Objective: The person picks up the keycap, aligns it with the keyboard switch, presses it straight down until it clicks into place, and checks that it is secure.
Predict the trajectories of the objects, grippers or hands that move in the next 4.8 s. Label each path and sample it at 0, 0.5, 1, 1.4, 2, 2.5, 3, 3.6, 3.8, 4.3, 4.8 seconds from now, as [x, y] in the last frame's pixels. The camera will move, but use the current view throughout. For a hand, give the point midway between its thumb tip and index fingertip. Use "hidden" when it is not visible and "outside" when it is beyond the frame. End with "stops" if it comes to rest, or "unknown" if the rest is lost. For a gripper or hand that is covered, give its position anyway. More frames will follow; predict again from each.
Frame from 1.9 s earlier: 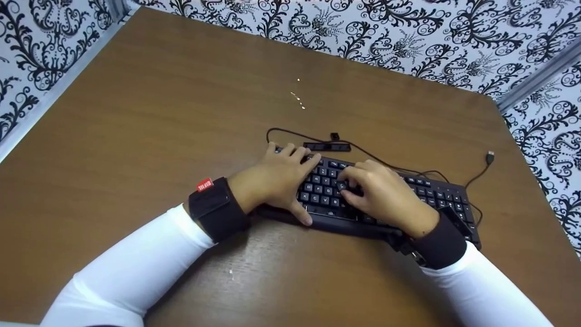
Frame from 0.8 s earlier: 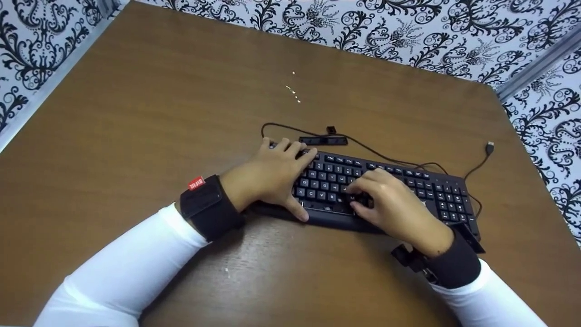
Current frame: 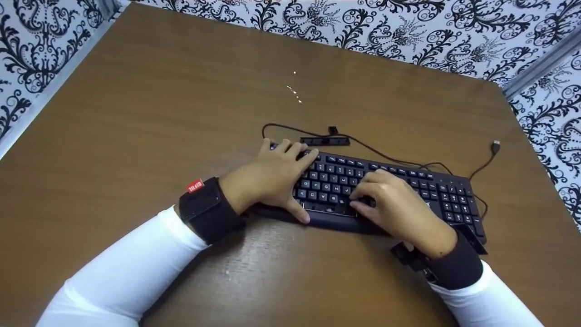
small black keycap: [333, 130] [333, 130] [333, 130] [333, 130] [333, 130] [333, 130] [331, 129] [328, 128] [327, 128] [337, 148] [341, 173]
right hand: [353, 204] [352, 206] [351, 206] [352, 208] [350, 196] [341, 132] [331, 132] [331, 131] [328, 132] [339, 152] [335, 180]

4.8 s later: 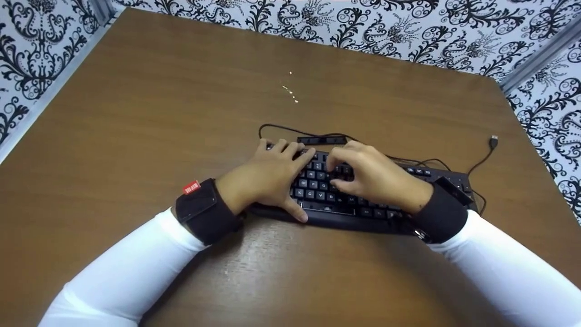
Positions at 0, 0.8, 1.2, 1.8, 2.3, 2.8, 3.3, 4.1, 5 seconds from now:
small black keycap: [338, 172] [337, 177] [341, 180] [343, 197] stops
right hand: [332, 180] [334, 185] [334, 186] [341, 203] [339, 205] [338, 202] [339, 203] [338, 177] [310, 145]

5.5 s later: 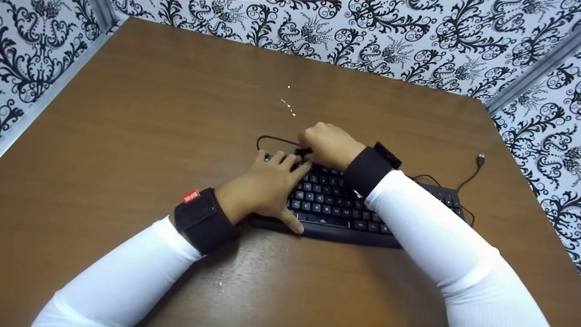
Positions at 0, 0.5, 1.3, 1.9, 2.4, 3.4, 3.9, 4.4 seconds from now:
long black spacebar keycap: [308, 152] [316, 147] [347, 170] [351, 193] [346, 197] [332, 196] [319, 218] [323, 217]
right hand: [309, 157] [315, 153] [359, 173] [373, 198] [357, 205] [338, 205] [328, 223] [331, 223]

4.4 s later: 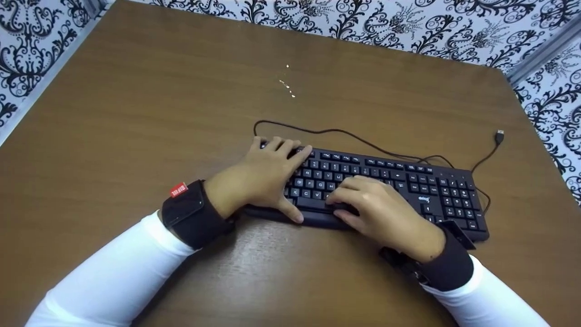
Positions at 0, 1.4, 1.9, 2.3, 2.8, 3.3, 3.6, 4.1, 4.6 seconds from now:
right hand: [332, 211] [330, 211] [332, 212] [330, 213] [327, 215] [322, 218] stops

